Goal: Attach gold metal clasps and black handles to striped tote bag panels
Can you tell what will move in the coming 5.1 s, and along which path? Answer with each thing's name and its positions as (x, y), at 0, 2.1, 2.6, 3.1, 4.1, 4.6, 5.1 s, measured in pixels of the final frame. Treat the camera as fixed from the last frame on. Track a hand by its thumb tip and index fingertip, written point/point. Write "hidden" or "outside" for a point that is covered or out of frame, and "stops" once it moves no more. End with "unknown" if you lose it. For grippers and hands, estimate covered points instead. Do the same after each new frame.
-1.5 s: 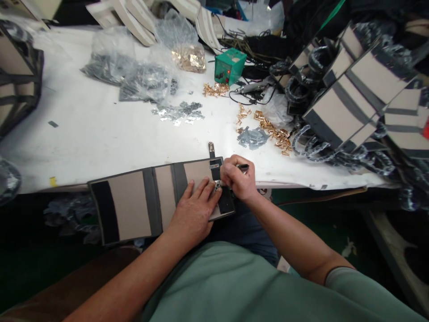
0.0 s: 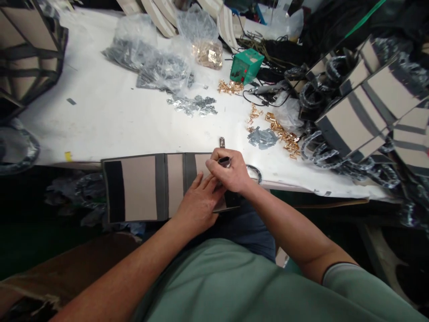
striped tote bag panel: (171, 186) hidden (273, 305) (259, 200) (263, 193) (263, 189) (264, 188)
black-handled hand tool: (223, 164) hidden (352, 303) (234, 153) (233, 146) (250, 167) (240, 158)

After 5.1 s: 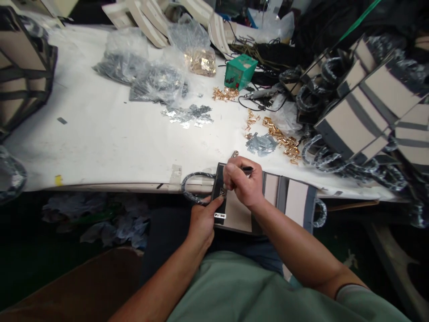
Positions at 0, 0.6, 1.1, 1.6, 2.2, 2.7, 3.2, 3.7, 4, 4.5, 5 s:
striped tote bag panel: (267, 201) (262, 202) (266, 203) (259, 215) (254, 231) (252, 221) (251, 218) (252, 223) stops
black-handled hand tool: (240, 174) (254, 179) (231, 183) (304, 172) (238, 178) (236, 168) (235, 165) (235, 187) (231, 195) (230, 196) (236, 187)
left hand: (226, 195)/(225, 194) (224, 196)/(224, 194) (225, 197)/(224, 195) (226, 207)/(223, 201) (218, 214)/(217, 209) (218, 206)/(217, 201) (194, 205)/(177, 187) (221, 196)/(224, 176) (218, 195)/(222, 175) stops
right hand: (225, 163)/(232, 179) (227, 176)/(235, 190) (217, 177)/(225, 188) (282, 163)/(277, 169) (231, 182)/(228, 175) (230, 177)/(230, 178) (228, 174)/(229, 170) (234, 188)/(230, 180) (229, 194)/(226, 176) (228, 196)/(225, 176) (232, 187)/(229, 177)

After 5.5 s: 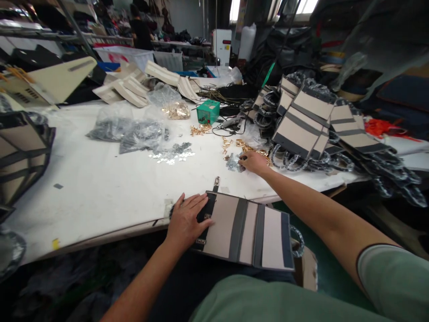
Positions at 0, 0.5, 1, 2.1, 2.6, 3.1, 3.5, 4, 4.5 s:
black-handled hand tool: (244, 157) (245, 158) (220, 191) (219, 190) (219, 191) (229, 188) (228, 191) stops
small silver backing plate: hidden (237, 160) (210, 195) (210, 195) (210, 195) (211, 198) stops
left hand: (209, 219)/(210, 199) (211, 222)/(210, 200) (210, 216)/(210, 199) (209, 211)/(211, 199) (208, 205)/(212, 198) (211, 200)/(211, 197) (211, 199)/(211, 197) (209, 199)/(211, 196) (210, 196)/(201, 201)
right hand: (240, 162)/(240, 159) (239, 163)/(240, 165) (215, 199)/(219, 202) (216, 201)/(219, 203) (214, 200)/(217, 201) (218, 192)/(221, 197) (230, 174)/(229, 185) (214, 187)/(218, 198) (212, 186)/(218, 197)

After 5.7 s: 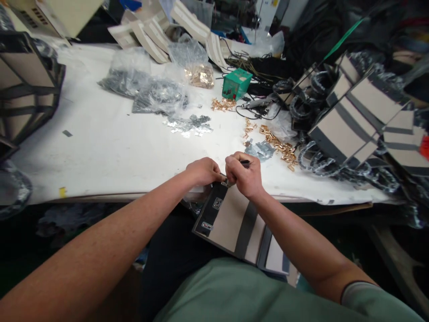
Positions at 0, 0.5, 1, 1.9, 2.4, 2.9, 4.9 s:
striped tote bag panel: (247, 229) (244, 232) (246, 234) (244, 228) (248, 228) (257, 238) hidden
black-handled hand tool: (240, 166) (223, 163) (219, 155) (246, 162) (253, 161) (244, 166) hidden
left hand: (222, 181)/(214, 181) (221, 174)/(218, 173) (219, 174)/(219, 171) (221, 178)/(216, 181) stops
right hand: (226, 155)/(233, 173) (206, 162)/(217, 174) (203, 157)/(214, 169) (229, 155)/(237, 171) (231, 157)/(236, 172) (229, 159)/(235, 174) unknown

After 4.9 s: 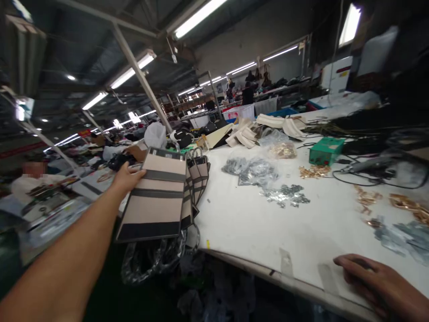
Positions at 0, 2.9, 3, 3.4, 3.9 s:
striped tote bag panel: (156, 195) hidden hidden hidden (168, 222)

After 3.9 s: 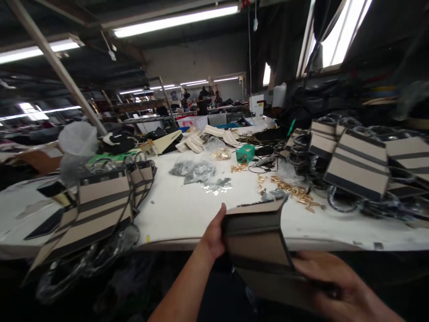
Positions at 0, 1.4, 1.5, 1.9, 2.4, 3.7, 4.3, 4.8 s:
black-handled hand tool: hidden hidden hidden (295, 283) (296, 249) hidden hidden (277, 192)
striped tote bag panel: (265, 250) (244, 287) (236, 286) (235, 263) (233, 261) (224, 257) (225, 258) (221, 259)
left hand: (224, 204)/(245, 214) (244, 274)/(246, 270) (249, 264)/(255, 261) (248, 230)/(248, 224) (243, 224)/(247, 220) (246, 236)/(245, 222) stops

